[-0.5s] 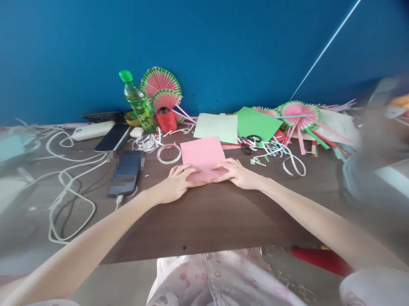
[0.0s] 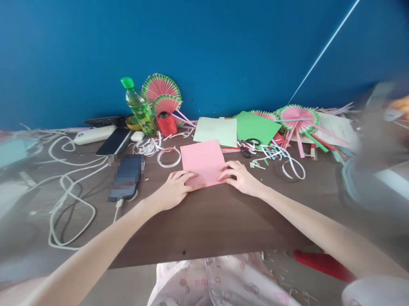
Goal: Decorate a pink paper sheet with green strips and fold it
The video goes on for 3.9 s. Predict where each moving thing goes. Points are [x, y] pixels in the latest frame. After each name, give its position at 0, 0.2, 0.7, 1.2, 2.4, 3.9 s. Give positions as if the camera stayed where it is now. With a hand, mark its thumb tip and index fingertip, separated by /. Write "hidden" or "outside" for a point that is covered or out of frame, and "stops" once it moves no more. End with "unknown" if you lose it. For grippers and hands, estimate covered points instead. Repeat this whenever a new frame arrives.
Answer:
white tape roll: [169, 157] [169, 157] [186, 147] [195, 143] [195, 147] [172, 160]
left hand: [185, 189]/[204, 186] [181, 175]/[188, 166] [186, 157]/[184, 158] [201, 159]/[198, 148] [202, 155]/[206, 149] [180, 166]/[173, 173]
right hand: [223, 179]/[220, 182] [225, 177]/[221, 177] [213, 155]/[203, 151] [200, 145]/[192, 131] [201, 149]/[200, 150] [199, 188]/[195, 178]

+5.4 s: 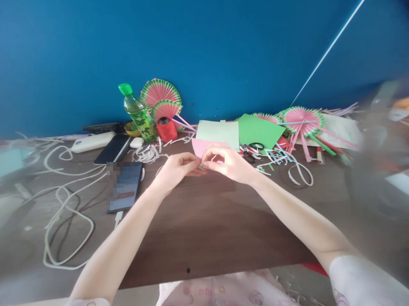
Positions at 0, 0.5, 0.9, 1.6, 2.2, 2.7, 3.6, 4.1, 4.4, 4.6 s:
pink paper sheet with green edge strips: [209, 150] [206, 149] [198, 145] [199, 150] [208, 153] [204, 152] [205, 152] [201, 153] [199, 146] [203, 151]
left hand: [204, 163]/[202, 165] [204, 161]/[203, 164] [202, 157]/[204, 157] [201, 159]/[206, 157] [199, 158]/[205, 153] [201, 162]/[201, 148] [201, 162]/[200, 145] [199, 162]/[203, 146] [200, 161]/[203, 147] [199, 159]/[197, 153]
right hand: [204, 164]/[205, 167] [205, 159]/[206, 162] [207, 155]/[206, 158] [206, 157]/[207, 159] [205, 157]/[207, 160] [205, 158]/[207, 161] [205, 157]/[212, 153] [204, 159]/[206, 161] [204, 159]/[209, 160] [206, 164]/[209, 164]

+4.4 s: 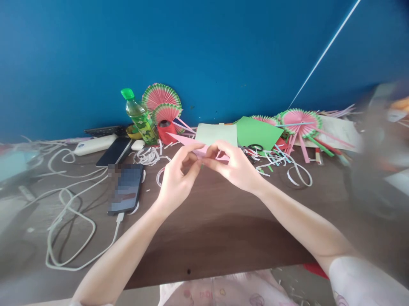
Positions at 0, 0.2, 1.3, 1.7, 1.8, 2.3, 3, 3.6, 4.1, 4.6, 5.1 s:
pink paper sheet with green edge strips: [198, 148] [203, 153] [207, 154] [204, 156] stops
left hand: [199, 163]/[203, 149] [199, 161]/[197, 155] [195, 163]/[197, 162] [195, 163]/[198, 162] [194, 164]/[198, 162] [195, 164]/[200, 164] [193, 162]/[197, 160] [195, 162]/[199, 161] stops
right hand: [203, 160]/[208, 161] [205, 165]/[208, 165] [210, 162]/[201, 162] [209, 164]/[199, 166] [209, 164]/[200, 166] [210, 164]/[200, 166] [210, 162]/[202, 162] [210, 161]/[200, 162] [210, 163]/[200, 163] [209, 164]/[200, 168] [208, 162]/[201, 164]

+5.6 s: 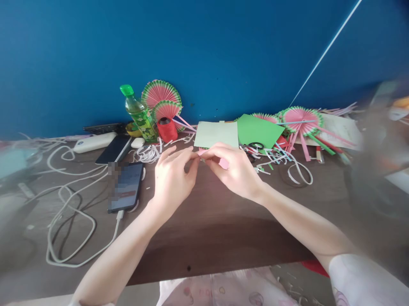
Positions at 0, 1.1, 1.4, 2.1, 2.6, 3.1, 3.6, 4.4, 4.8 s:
pink paper sheet with green edge strips: [206, 156] [222, 174] [225, 173] [225, 168] [245, 176] [244, 179] [243, 180] [241, 180] [239, 183]
left hand: [194, 159]/[199, 162] [207, 164]/[207, 166] [210, 163]/[209, 166] [213, 163]/[213, 163] [219, 161]/[220, 163] [221, 164]/[225, 166] [221, 164]/[223, 167] [220, 165]/[222, 168] [219, 166]/[222, 171]
right hand: [209, 161]/[200, 163] [215, 163]/[212, 166] [216, 161]/[214, 165] [218, 160]/[214, 165] [228, 157]/[220, 163] [231, 159]/[229, 171] stops

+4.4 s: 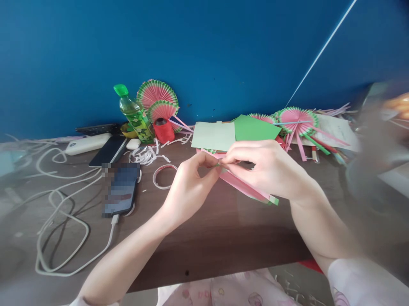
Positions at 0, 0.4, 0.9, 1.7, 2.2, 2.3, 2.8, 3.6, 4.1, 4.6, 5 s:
pink paper sheet with green edge strips: [240, 183] [238, 186] [235, 184] [236, 184] [233, 181] [233, 181] [232, 183] [236, 184] [232, 185] stops
left hand: [218, 167]/[220, 171] [218, 169]/[220, 174] [220, 168]/[221, 173] [219, 168]/[220, 173] [214, 161]/[214, 165] [213, 161]/[214, 163] [214, 160]/[215, 164] [217, 162]/[216, 164] [215, 161]/[212, 167] stops
right hand: [228, 164]/[228, 174] [230, 165]/[230, 175] [230, 164]/[229, 173] [232, 163]/[229, 172] [250, 130]/[251, 140] [251, 130]/[252, 137] [221, 152]/[226, 164] [221, 158]/[227, 164] [219, 160]/[222, 168] [217, 160]/[222, 169] [215, 159]/[223, 166]

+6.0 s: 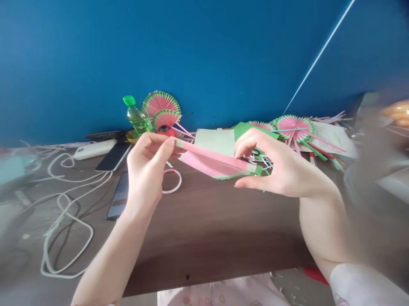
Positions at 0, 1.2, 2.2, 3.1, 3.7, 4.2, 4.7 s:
pink paper sheet with green edge strips: [214, 162] [217, 210] stops
left hand: [174, 141]/[172, 146] [194, 182]/[195, 182] [190, 183]/[194, 185] [190, 188]/[194, 191] [195, 194]/[204, 183] [190, 193]/[197, 185] [194, 187]/[195, 189]
right hand: [236, 181]/[237, 162] [222, 177]/[219, 177] [227, 177]/[223, 180] [233, 181]/[226, 185] [230, 189]/[212, 182] [235, 188]/[222, 181] [223, 182]/[226, 185]

